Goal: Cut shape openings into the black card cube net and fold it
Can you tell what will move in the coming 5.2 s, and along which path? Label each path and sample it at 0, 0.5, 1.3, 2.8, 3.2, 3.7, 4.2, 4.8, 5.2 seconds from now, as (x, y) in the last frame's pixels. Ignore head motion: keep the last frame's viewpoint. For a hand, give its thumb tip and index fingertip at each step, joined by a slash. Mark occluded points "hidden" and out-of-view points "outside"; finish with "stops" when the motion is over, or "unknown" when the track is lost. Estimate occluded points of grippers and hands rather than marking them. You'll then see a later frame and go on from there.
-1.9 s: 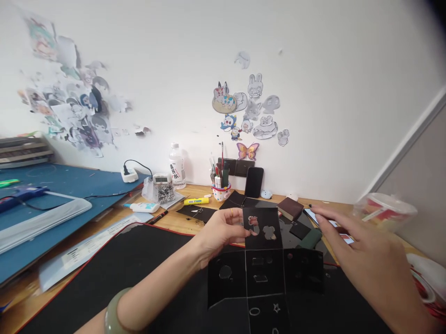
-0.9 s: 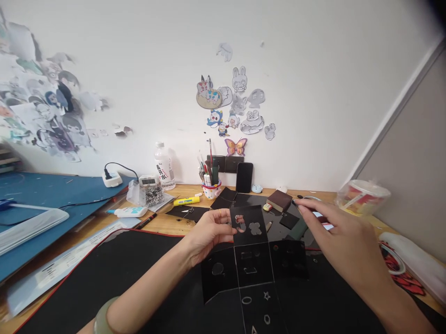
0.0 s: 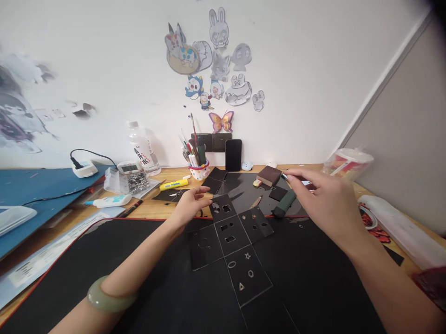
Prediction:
beige craft knife: (256, 202) (264, 205) (278, 209) (276, 257) (270, 259) (266, 264) (265, 265) (258, 258) (262, 262)
left hand: (214, 199)/(212, 190) outside/(257, 296) outside/(265, 304) outside outside/(251, 324) outside/(244, 327) outside/(242, 328) outside/(241, 329) outside/(243, 332)
right hand: (293, 177)/(285, 173) (265, 201)/(257, 199) (258, 207)/(262, 208) (244, 258)/(252, 270) (246, 275)/(256, 272) (245, 271)/(257, 276) (242, 269)/(256, 276) (238, 269)/(252, 272) (242, 269)/(254, 273)

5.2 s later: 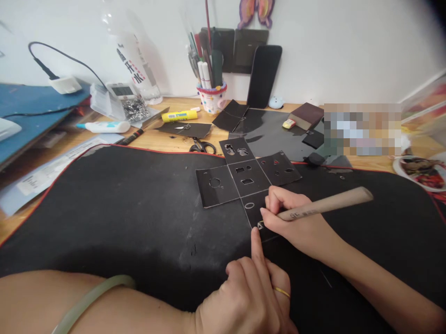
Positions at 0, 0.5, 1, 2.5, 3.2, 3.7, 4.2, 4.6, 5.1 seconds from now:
black card cube net: (252, 186) (252, 186) (252, 186) (252, 186) (258, 185) (272, 187) (267, 191) (272, 192) (272, 193)
beige craft knife: (316, 208) (322, 213) (324, 213) (326, 211) (329, 202) (365, 187) (294, 181) (291, 184) (292, 186)
left hand: (298, 313)/(260, 264) (291, 307)/(259, 266) (292, 312)/(258, 261) (294, 314)/(260, 259) (285, 301)/(285, 274) (232, 294)/(226, 274) (263, 269)/(256, 237) (271, 267)/(255, 238) (261, 267)/(254, 238)
right hand: (264, 212)/(282, 217) (265, 211)/(283, 218) (269, 214)/(285, 218) (272, 217)/(289, 221) (274, 200)/(296, 219) (286, 187)/(316, 200) (245, 195)/(267, 202) (248, 192)/(267, 203) (245, 195)/(262, 204)

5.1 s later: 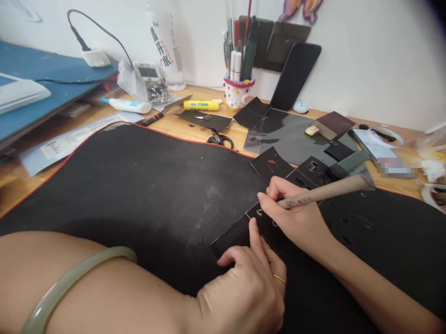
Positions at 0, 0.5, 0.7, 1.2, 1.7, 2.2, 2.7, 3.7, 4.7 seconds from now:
black card cube net: (287, 199) (287, 199) (287, 199) (287, 199) (294, 198) (307, 231) stops
beige craft knife: (317, 195) (318, 198) (320, 199) (314, 202) (336, 178) (399, 176) (319, 199) (322, 205) (324, 206)
left hand: (272, 271)/(264, 241) (276, 270)/(265, 240) (274, 270)/(265, 241) (275, 266)/(260, 240) (290, 275)/(268, 244) (257, 255)/(257, 228) (243, 240)/(252, 231) (236, 237)/(250, 232) (236, 238)/(250, 232)
right hand: (262, 195)/(280, 207) (266, 197)/(283, 209) (266, 199)/(284, 208) (268, 201)/(287, 209) (296, 168)/(316, 188) (332, 163)/(347, 183) (275, 197)/(292, 206) (277, 200)/(294, 205) (279, 202)/(296, 208)

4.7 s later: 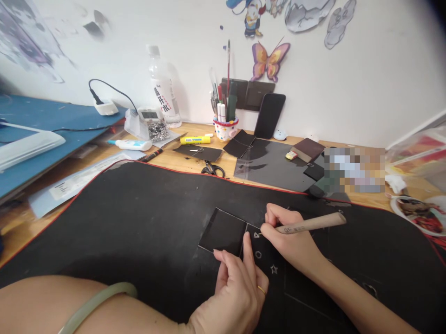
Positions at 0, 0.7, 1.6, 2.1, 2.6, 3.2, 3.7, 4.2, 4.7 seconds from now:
beige craft knife: (302, 226) (300, 223) (298, 221) (302, 219) (299, 222) (299, 218) (298, 219) (298, 220) (308, 218)

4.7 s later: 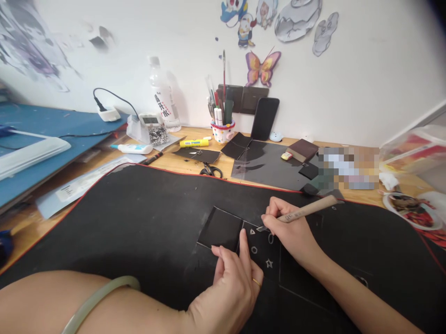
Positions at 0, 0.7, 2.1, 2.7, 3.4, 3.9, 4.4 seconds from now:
black card cube net: (286, 243) (286, 243) (271, 288) (228, 244) (232, 243) stops
beige craft knife: (300, 213) (292, 215) (318, 256) (331, 229) (303, 200) (306, 206) (305, 208)
left hand: (229, 260)/(243, 254) (227, 259)/(243, 254) (241, 211)/(246, 209) (255, 240)/(259, 223) (244, 232)/(264, 219) (248, 231)/(262, 219) (248, 232)/(261, 219)
right hand: (264, 217)/(277, 223) (257, 218)/(271, 225) (276, 248)/(274, 246) (287, 204)/(275, 213) (269, 202)/(281, 208) (270, 209)/(283, 211) (267, 208)/(281, 212)

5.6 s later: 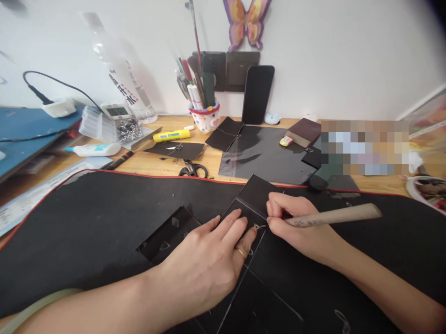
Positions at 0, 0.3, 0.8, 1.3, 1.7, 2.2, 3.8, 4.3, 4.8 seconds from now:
beige craft knife: (322, 218) (322, 217) (322, 206) (314, 203) (317, 202) (310, 202) (308, 198) (316, 199) (341, 205)
left hand: (238, 252)/(256, 231) (239, 254)/(257, 230) (254, 236)/(256, 226) (261, 234)/(260, 229) (258, 234)/(257, 230) (256, 231)/(252, 233) (239, 207)/(268, 207) (173, 170)/(194, 164) (168, 233)/(166, 195)
right hand: (274, 219)/(288, 221) (273, 218)/(288, 220) (274, 203)/(286, 209) (274, 202)/(287, 206) (279, 209)/(296, 215) (277, 213)/(292, 217) (276, 202)/(288, 212) (274, 196)/(291, 211) (288, 188)/(294, 201)

